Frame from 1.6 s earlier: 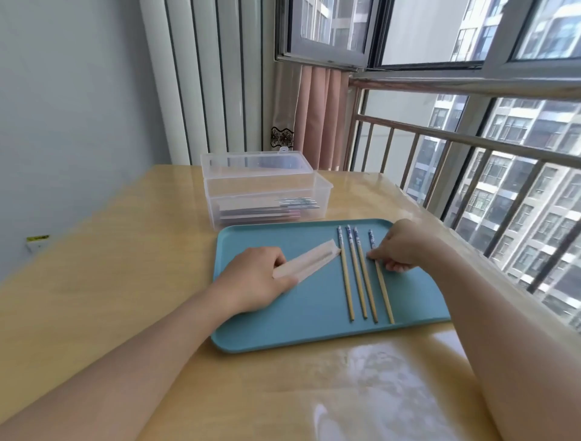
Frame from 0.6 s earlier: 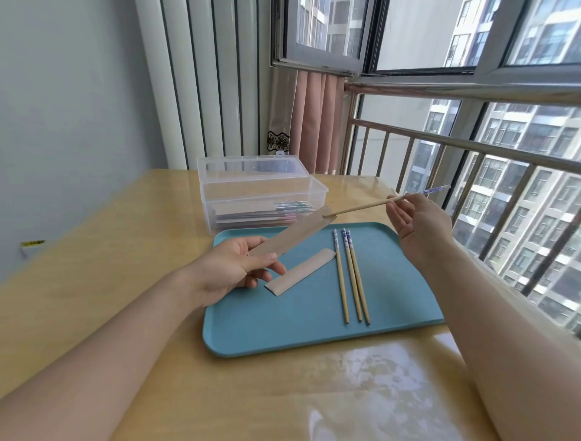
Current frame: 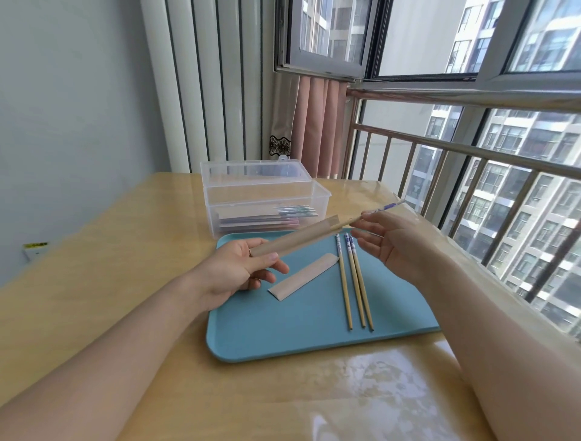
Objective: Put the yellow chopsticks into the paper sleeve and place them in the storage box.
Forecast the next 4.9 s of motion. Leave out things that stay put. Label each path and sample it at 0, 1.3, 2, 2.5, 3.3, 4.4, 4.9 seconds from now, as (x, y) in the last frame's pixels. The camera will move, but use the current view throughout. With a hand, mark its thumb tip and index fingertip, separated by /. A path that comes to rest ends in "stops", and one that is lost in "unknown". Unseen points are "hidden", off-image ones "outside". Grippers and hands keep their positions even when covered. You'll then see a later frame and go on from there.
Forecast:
brown paper sleeve: (294, 238) (278, 239) (277, 240) (276, 239) (276, 239) (272, 240) (264, 183)
yellow chopstick with blue-patterned top: (340, 225) (311, 233) (312, 236) (311, 234) (310, 236) (295, 239) (285, 186)
yellow chopstick with blue-patterned top: (361, 282) (361, 282) (384, 272) (373, 212) (332, 230) (297, 235) (285, 182)
left hand: (279, 256)/(285, 253) (263, 232)/(269, 238) (259, 236)/(260, 240) (259, 235)/(262, 240) (259, 236)/(261, 239) (256, 235)/(258, 237) (250, 226)/(249, 236)
right hand: (363, 217)/(361, 216) (374, 203)/(361, 213) (379, 246)/(380, 252) (388, 210)/(381, 206) (390, 204)/(383, 205) (342, 227)/(339, 236) (335, 179)/(332, 187)

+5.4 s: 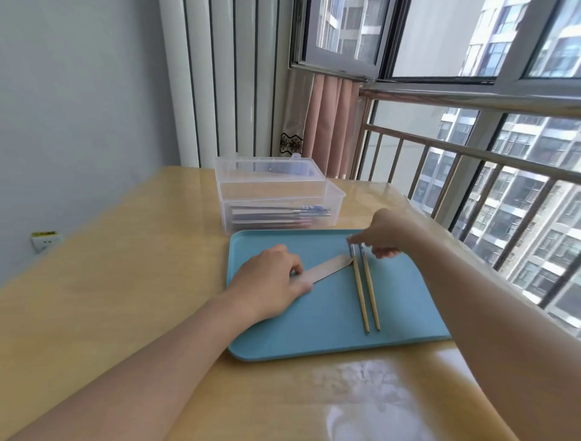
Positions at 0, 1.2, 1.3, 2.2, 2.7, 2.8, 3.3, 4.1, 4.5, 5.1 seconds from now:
brown paper sleeve: (320, 272) (301, 243) (300, 243) (298, 241) (297, 242) (294, 243) (286, 230) (283, 233) stops
yellow chopstick with blue-patterned top: (360, 286) (379, 186) (377, 186) (380, 187) (365, 199) (362, 198) (341, 198) (313, 220) (307, 227) (312, 229)
left hand: (314, 284)/(302, 271) (275, 244)/(279, 257) (274, 243)/(278, 256) (276, 241)/(280, 252) (266, 233)/(272, 244) (266, 233)/(272, 242) (274, 230)/(279, 240) (272, 230)/(277, 237) (271, 232)/(276, 238) (266, 233)/(272, 238)
right hand: (349, 241)/(374, 245) (399, 167)/(396, 167) (405, 166)/(400, 167) (405, 169)/(401, 169) (381, 186)/(376, 186) (375, 185)/(369, 186) (367, 184)/(363, 182) (352, 190)/(348, 198) (349, 201)/(342, 213) (363, 246)/(369, 250)

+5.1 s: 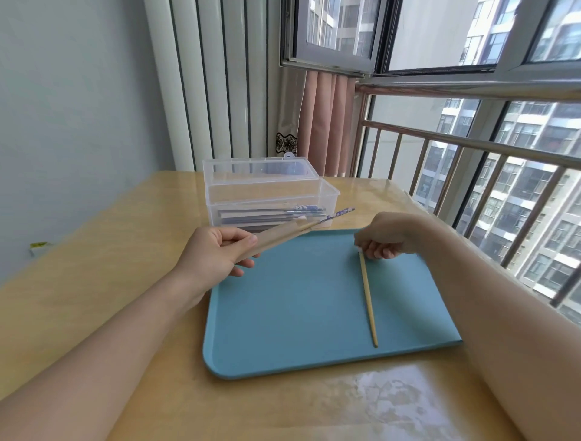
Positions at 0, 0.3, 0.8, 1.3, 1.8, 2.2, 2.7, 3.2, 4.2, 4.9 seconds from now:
brown paper sleeve: (271, 238) (269, 239) (266, 237) (264, 235) (260, 232) (259, 230) (258, 230) (250, 212) (245, 216) (253, 200)
yellow chopstick with blue-patterned top: (298, 231) (297, 231) (295, 227) (295, 221) (288, 221) (287, 218) (286, 218) (278, 204) (273, 211) (274, 196)
yellow chopstick with blue-patterned top: (368, 292) (356, 188) (355, 189) (327, 201) (295, 211) (290, 210) (288, 211) (278, 198) (274, 206) (274, 194)
left hand: (253, 237)/(259, 241) (252, 236)/(257, 242) (252, 234)/(257, 239) (251, 232)/(256, 236) (248, 228)/(252, 232) (245, 227)/(251, 231) (242, 227)/(249, 231) (230, 216)/(229, 215) (220, 216)/(222, 217) (214, 182)/(192, 168)
right hand: (358, 246)/(365, 251) (394, 164)/(390, 167) (396, 169)/(390, 170) (368, 182)/(361, 186) (354, 173)/(352, 171) (347, 173)/(340, 174) (341, 178)/(333, 177) (336, 176)/(331, 172) (329, 189)/(327, 195) (317, 180)/(319, 179)

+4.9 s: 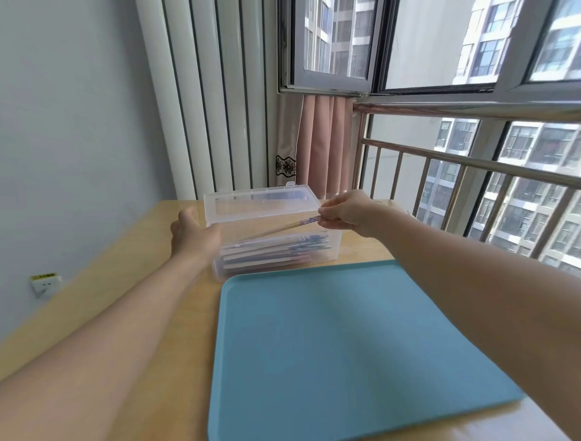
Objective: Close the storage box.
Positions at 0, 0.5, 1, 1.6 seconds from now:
clear plastic storage box lid: (261, 204) (261, 204) (264, 182) (278, 220)
left hand: (215, 223)/(192, 208) (217, 230)/(223, 218) (198, 196)/(205, 203) (247, 233)/(248, 214)
right hand: (321, 214)/(323, 211) (328, 225)/(322, 222) (345, 189)/(324, 199) (312, 233)/(307, 213)

